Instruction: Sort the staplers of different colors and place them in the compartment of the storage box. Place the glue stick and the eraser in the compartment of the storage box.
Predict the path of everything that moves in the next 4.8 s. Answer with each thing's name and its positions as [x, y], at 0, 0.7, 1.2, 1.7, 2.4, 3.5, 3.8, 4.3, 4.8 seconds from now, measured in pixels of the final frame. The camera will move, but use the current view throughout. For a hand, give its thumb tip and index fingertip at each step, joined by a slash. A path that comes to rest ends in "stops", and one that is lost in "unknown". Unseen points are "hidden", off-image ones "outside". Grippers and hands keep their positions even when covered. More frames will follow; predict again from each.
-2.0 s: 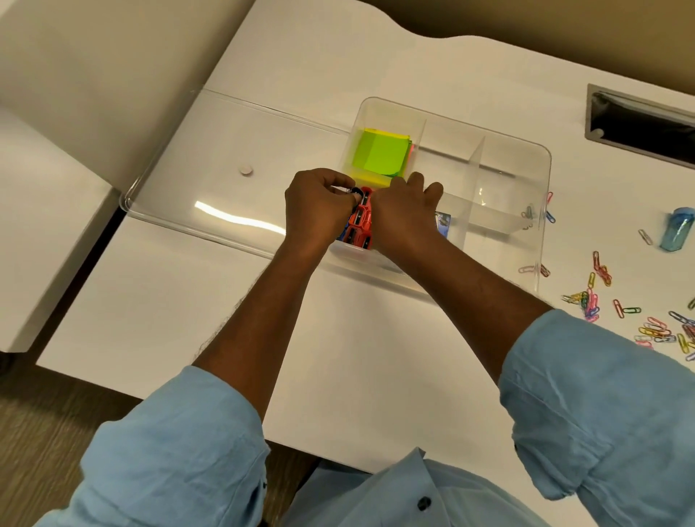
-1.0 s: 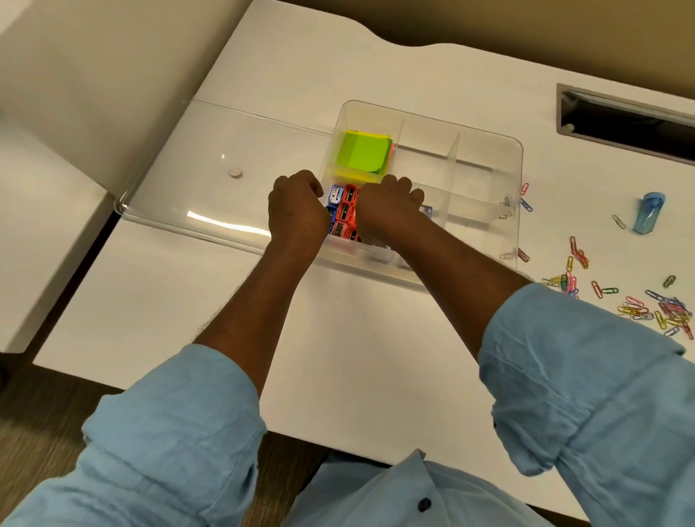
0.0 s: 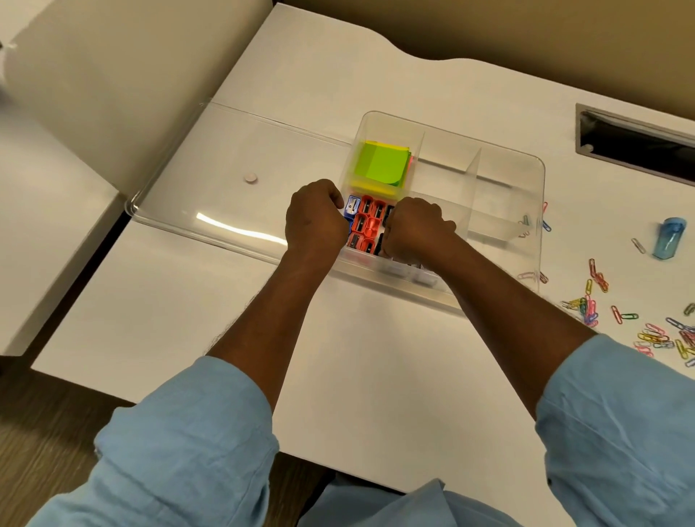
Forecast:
blue glue stick: [669, 238] [669, 238] [669, 238] [669, 238] [677, 234] [530, 174] [448, 161] [427, 162] hidden
yellow glue stick: hidden hidden outside outside outside [636, 216] [510, 169] [455, 159] [449, 172]
left hand: [332, 224]/[339, 207] [336, 218]/[339, 196] [441, 183]/[431, 173] [669, 245]/[649, 244] outside/[657, 233] [540, 190]/[534, 203] [459, 175]/[441, 195] [437, 177]/[420, 174] [430, 172]/[430, 170]
right hand: [379, 243]/[390, 223] [374, 244]/[386, 218] [479, 226]/[472, 216] [658, 293]/[675, 282] outside [631, 221]/[629, 241] [509, 176]/[514, 193] [455, 179]/[463, 179] [463, 183]/[451, 186]

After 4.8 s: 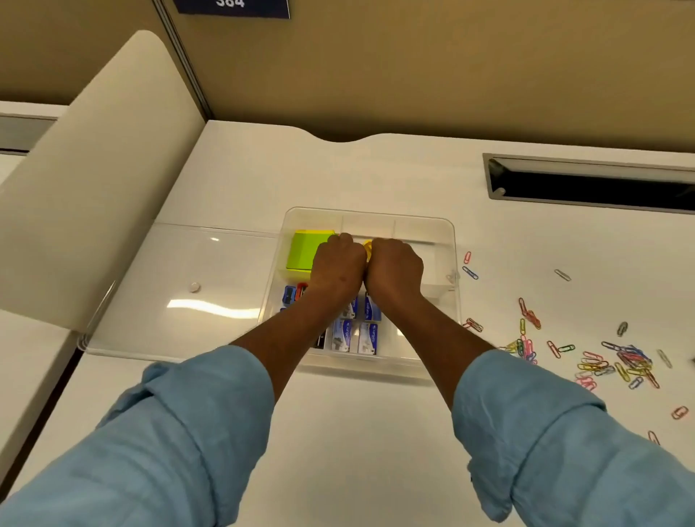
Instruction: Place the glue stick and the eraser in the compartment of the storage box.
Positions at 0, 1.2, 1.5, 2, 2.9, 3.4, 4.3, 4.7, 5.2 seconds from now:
flat grey case: outside outside outside outside [544, 273] [428, 244] [405, 262] [408, 261] [413, 261]
left hand: [349, 256]/[351, 252] [575, 296]/[565, 302] [672, 338]/[637, 325] outside/[693, 355] [541, 262]/[530, 255] [418, 241]/[402, 231] [410, 257]/[401, 242] [472, 260]/[466, 250] [588, 370]/[557, 315]
right hand: [380, 259]/[372, 264] [602, 314]/[607, 296] outside outside [564, 266]/[576, 253] [443, 233]/[444, 215] [423, 257]/[420, 247] [511, 266]/[499, 258] [638, 359]/[662, 339]

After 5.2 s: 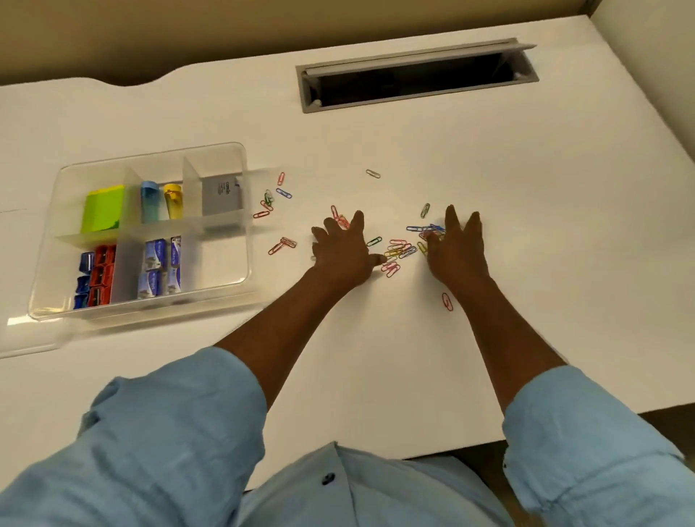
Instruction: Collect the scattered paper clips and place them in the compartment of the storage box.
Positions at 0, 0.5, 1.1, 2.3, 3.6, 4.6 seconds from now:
bunch of colored paper clips: [418, 242] [398, 243] [387, 240] [221, 244] [228, 266] [228, 266]
small bunch of colored paper clips: hidden [342, 252] [344, 238] [210, 246] hidden hidden
left hand: [384, 255]/[356, 212] [352, 264]/[358, 234] [339, 240]/[350, 227] [214, 246]/[212, 231] [344, 261]/[332, 242] [317, 264]/[322, 228]
right hand: [430, 233]/[453, 210] [396, 260]/[387, 229] [402, 239]/[392, 243] [216, 244]/[212, 235] [429, 299]/[460, 266] [379, 264]/[370, 235]

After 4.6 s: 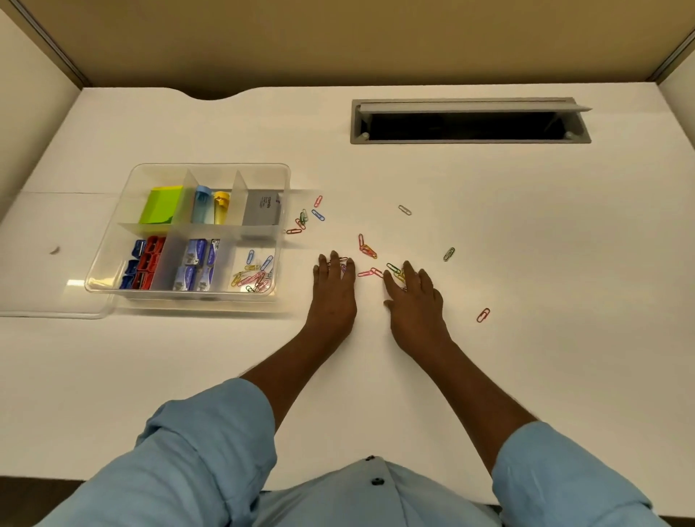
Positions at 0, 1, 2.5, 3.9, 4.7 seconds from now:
left hand: [335, 286]/[346, 253] [334, 279]/[339, 279] [290, 217]/[296, 207] [354, 218]/[343, 198] [356, 295]/[370, 270]
right hand: [393, 298]/[390, 268] [401, 282]/[394, 284] [327, 217]/[326, 214] [412, 266]/[413, 253] [398, 308]/[396, 275]

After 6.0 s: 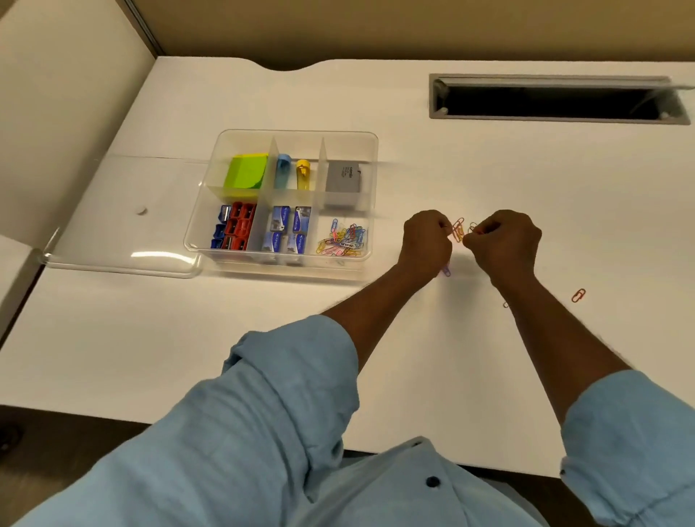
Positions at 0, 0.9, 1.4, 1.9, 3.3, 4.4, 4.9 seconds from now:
left hand: [434, 240]/[444, 234] [330, 237]/[326, 231] [390, 214]/[392, 210] [470, 283]/[442, 246] [439, 288]/[449, 256] [441, 284]/[440, 284] [439, 276]/[439, 277]
right hand: [474, 237]/[477, 236] [350, 231]/[341, 242] [439, 227]/[431, 226] [545, 285]/[589, 284] [487, 285]/[488, 262] [515, 326]/[495, 309] [507, 307]/[495, 307]

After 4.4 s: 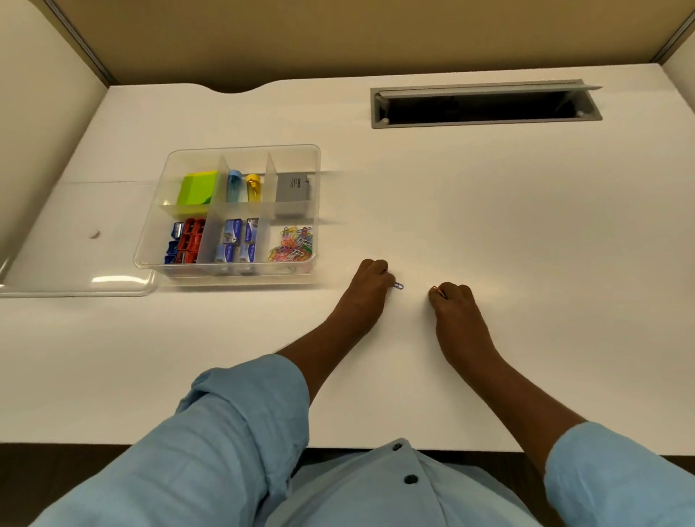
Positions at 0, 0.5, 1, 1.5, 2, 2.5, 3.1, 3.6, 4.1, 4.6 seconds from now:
left hand: [386, 280]/[387, 280] [384, 272]/[386, 274] [377, 270]/[384, 261] [307, 221]/[303, 225] [284, 228]/[278, 220] [384, 274]/[383, 255] [385, 281]/[378, 278] [367, 256]/[369, 260] [277, 209]/[282, 208] [277, 223]/[281, 221]
right hand: [455, 312]/[438, 299] [446, 295]/[436, 296] [428, 276]/[428, 271] [322, 230]/[324, 224] [298, 229]/[291, 238] [420, 278]/[431, 271] [433, 298]/[427, 298] [413, 276]/[408, 265] [317, 224]/[308, 221] [376, 258]/[376, 249]

